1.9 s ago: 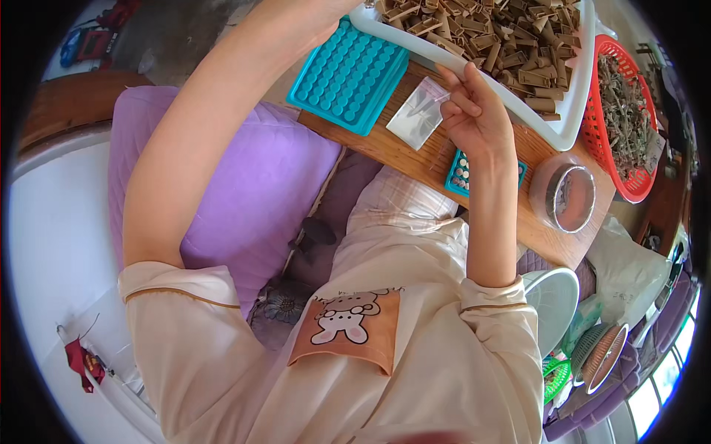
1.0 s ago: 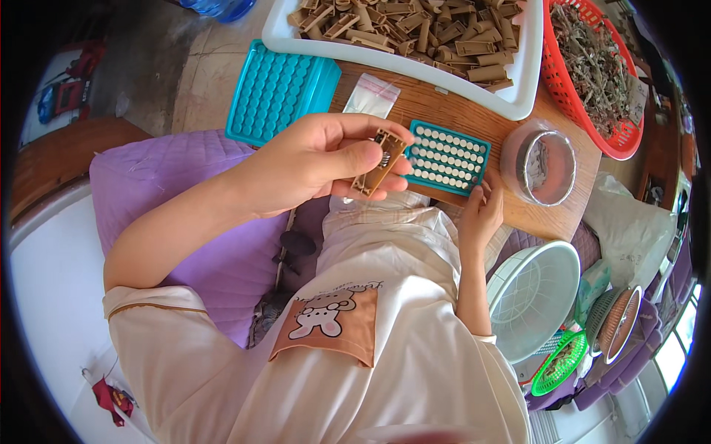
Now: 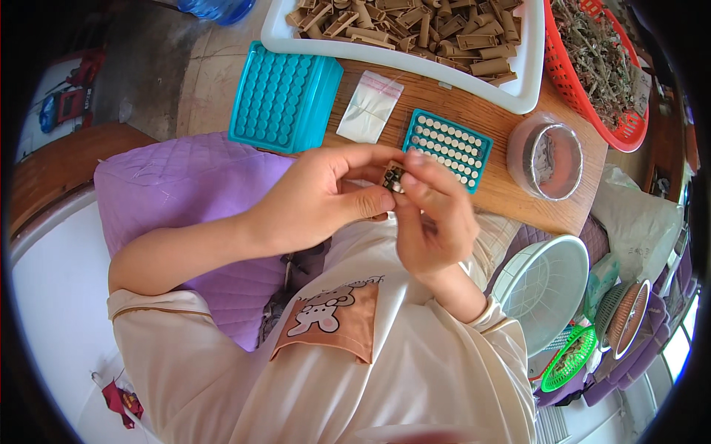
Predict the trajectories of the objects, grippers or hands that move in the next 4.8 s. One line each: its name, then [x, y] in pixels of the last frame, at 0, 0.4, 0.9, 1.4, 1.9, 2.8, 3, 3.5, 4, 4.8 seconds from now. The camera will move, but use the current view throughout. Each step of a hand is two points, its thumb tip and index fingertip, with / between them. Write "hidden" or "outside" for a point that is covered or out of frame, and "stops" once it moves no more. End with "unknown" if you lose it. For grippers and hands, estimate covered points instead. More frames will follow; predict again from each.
brown plastic half shell with LED module: [392, 179] [387, 186] [390, 209] [389, 222] [386, 199] [378, 188] [373, 187] [376, 195] [382, 186] [383, 214]
silver button battery: hidden hidden hidden [481, 157] [402, 205] hidden hidden hidden hidden hidden
silver button battery: hidden hidden hidden hidden hidden hidden hidden [477, 162] [393, 197] hidden
left hand: [398, 202]/[409, 162] [388, 195]/[404, 179] [387, 219]/[403, 213] [384, 235]/[399, 224] [387, 218]/[401, 187] [379, 201]/[393, 183] [375, 191]/[392, 185] [382, 197]/[396, 187] [384, 198]/[397, 170] [376, 232]/[390, 210]
right hand: [393, 185]/[408, 180] [415, 196]/[420, 171] [488, 158]/[490, 148] [487, 161]/[489, 156] [402, 202]/[412, 202] [393, 199]/[397, 193] [473, 168]/[479, 156] [484, 167]/[484, 162] [392, 196]/[403, 189] [390, 231]/[377, 165]

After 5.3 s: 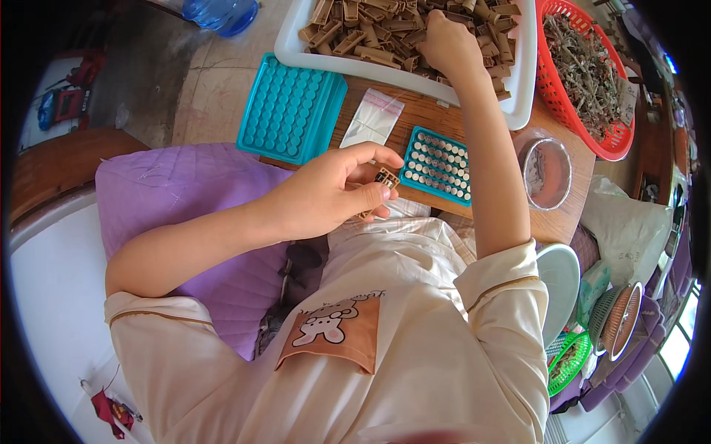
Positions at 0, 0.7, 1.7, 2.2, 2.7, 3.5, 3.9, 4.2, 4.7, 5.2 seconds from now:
brown plastic half shell with LED module: [382, 183] [380, 163] [379, 148] [374, 126] [375, 129] [393, 159] [368, 138] [375, 143] [380, 162] [370, 160]
brown plastic half shell cover: hidden [499, 107] [458, 97] [409, 130] [385, 138] [403, 165] [375, 140] [381, 146] [387, 166] [376, 162]
left hand: [391, 188]/[402, 177] [378, 153]/[395, 133] [379, 143]/[391, 120] [373, 135]/[382, 100] [385, 157]/[390, 110] [419, 189]/[419, 149] [388, 156]/[387, 150] [391, 137]/[393, 158] [386, 148]/[401, 145] [368, 130]/[386, 146]
right hand: [426, 39]/[438, 27] [509, 119]/[519, 108] [486, 103]/[471, 86] [408, 152]/[409, 131] [368, 160]/[378, 135] [359, 173]/[368, 157] [357, 203]/[360, 182] [541, 158]/[544, 148] [544, 157]/[543, 151] [463, 141]/[460, 130]

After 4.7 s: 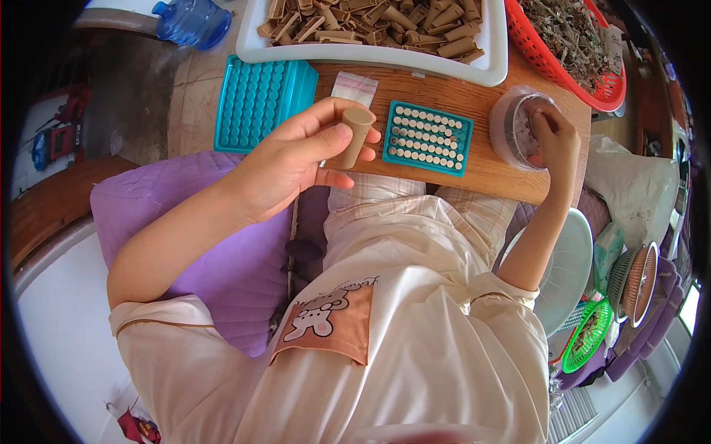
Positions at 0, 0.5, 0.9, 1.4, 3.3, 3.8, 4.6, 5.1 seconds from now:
brown plastic half shell with LED module: [348, 138] [342, 139] [342, 137] [347, 145] hidden hidden [551, 239] [551, 239]
brown plastic half shell cover: [355, 140] [349, 140] [347, 138] [353, 146] hidden hidden [551, 239] [551, 239]
small clear plastic tab: hidden [432, 108] [359, 116] [358, 122] hidden hidden hidden hidden
left hand: [349, 121]/[369, 117] [332, 108]/[358, 122] [326, 108]/[354, 116] [331, 117]/[358, 127] [341, 147]/[355, 148] unknown
right hand: [537, 118]/[535, 112] [439, 106]/[434, 94] [368, 112]/[372, 108] [368, 120]/[371, 118] [521, 159]/[525, 151] [383, 35]/[376, 33] [323, 67]/[329, 58] [489, 24]/[494, 14]

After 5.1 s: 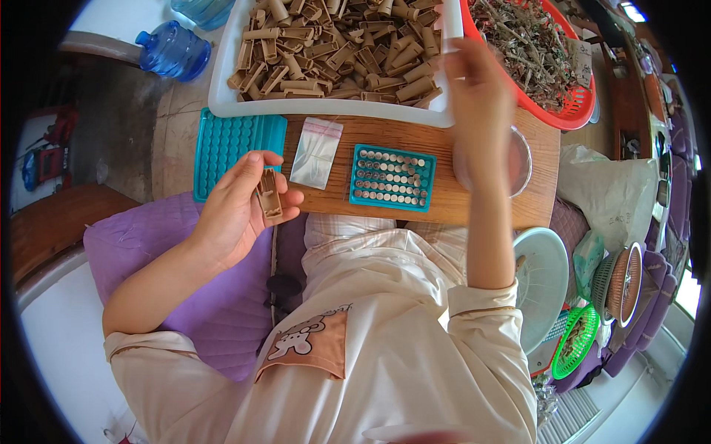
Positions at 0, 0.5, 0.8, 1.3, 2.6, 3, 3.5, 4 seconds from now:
brown plastic half shell: [269, 194] [279, 199] [279, 205] [277, 205] [282, 210] [284, 215] [276, 210] [299, 198]
small LED module with wire: hidden hidden hidden [542, 67] [518, 40] [355, 201] [331, 214] [321, 205]
left hand: [254, 152]/[281, 156] [281, 163]/[304, 180] [283, 166]/[307, 189] [279, 162]/[306, 191] [285, 170]/[309, 195] [320, 224]/[328, 192] [298, 211]/[306, 199] [296, 213]/[306, 170]
right hand: [445, 65]/[451, 53] [528, 68]/[528, 68] [573, 57]/[558, 48] [569, 63]/[560, 63] [517, 46]/[519, 34] [369, 197]/[357, 174] [340, 215]/[343, 205] [321, 217]/[338, 213]

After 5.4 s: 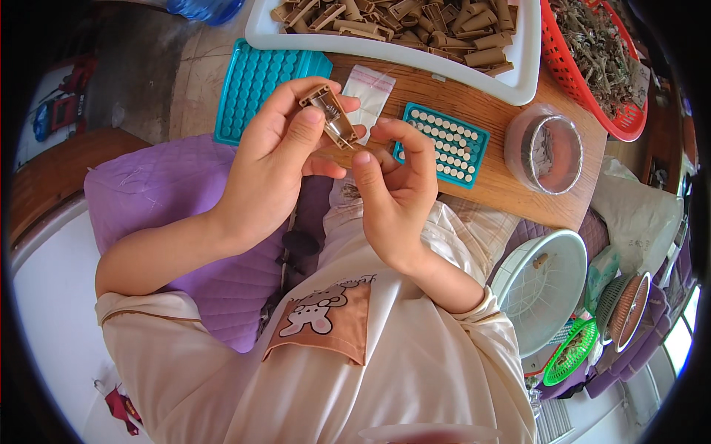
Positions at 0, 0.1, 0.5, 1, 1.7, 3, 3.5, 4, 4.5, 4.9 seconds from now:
brown plastic half shell: [329, 117] [330, 117] [328, 118] [351, 131] [361, 170] hidden [371, 190] [361, 198] [375, 189] [373, 190]
small LED module with wire: [330, 114] [331, 115] [328, 115] [354, 137] [361, 163] hidden [374, 181] [367, 181] [372, 192] [368, 194]
silver button battery: hidden hidden hidden hidden hidden [463, 174] [425, 190] [373, 192] hidden hidden
left hand: [313, 101]/[336, 89] [313, 102]/[336, 89] [315, 101]/[340, 90] [350, 136]/[369, 115] [365, 161]/[380, 130] unknown
right hand: [360, 156]/[378, 128] [359, 155]/[377, 128] [348, 153]/[354, 121] [346, 167]/[350, 128] [421, 171]/[429, 157] [471, 174]/[474, 169] [421, 189]/[436, 187] [377, 199]/[382, 188] [377, 195]/[388, 197] [369, 195]/[384, 197]

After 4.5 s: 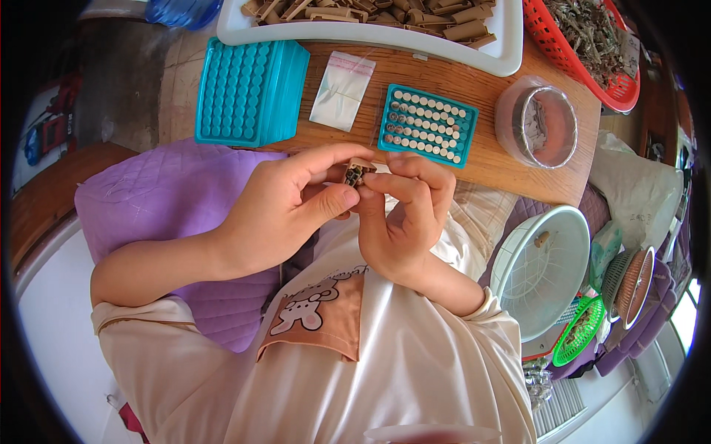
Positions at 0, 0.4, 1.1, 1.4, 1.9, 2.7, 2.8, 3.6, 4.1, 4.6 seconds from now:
brown plastic half shell: [357, 173] [354, 175] [340, 176] [352, 184] [351, 180] [345, 183] [348, 172] [349, 158] [350, 165] [354, 165]
small LED module with wire: [353, 176] [350, 179] [345, 166] [355, 175] [351, 177] [349, 173] [352, 162] [346, 159] [351, 167] [353, 168]
silver button battery: hidden hidden [453, 156] [451, 164] [359, 183] hidden hidden hidden hidden hidden
silver button battery: hidden hidden hidden hidden hidden [460, 113] [462, 114] [363, 162] [356, 172] hidden
left hand: [360, 194]/[369, 155] [351, 194]/[360, 157] [340, 172]/[363, 159] [356, 189]/[370, 160] [351, 194]/[366, 168] [348, 183]/[368, 171] [348, 175]/[367, 155] [351, 177]/[360, 138] [343, 179]/[352, 150] [350, 185]/[362, 162]
right hand: [361, 180]/[371, 180] [352, 180]/[366, 181] [461, 162]/[464, 154] [451, 166]/[456, 160] [362, 185]/[369, 182] [469, 115]/[470, 107] [468, 115]/[469, 106] [358, 165]/[371, 158] [363, 174]/[370, 162] [359, 175]/[340, 124]

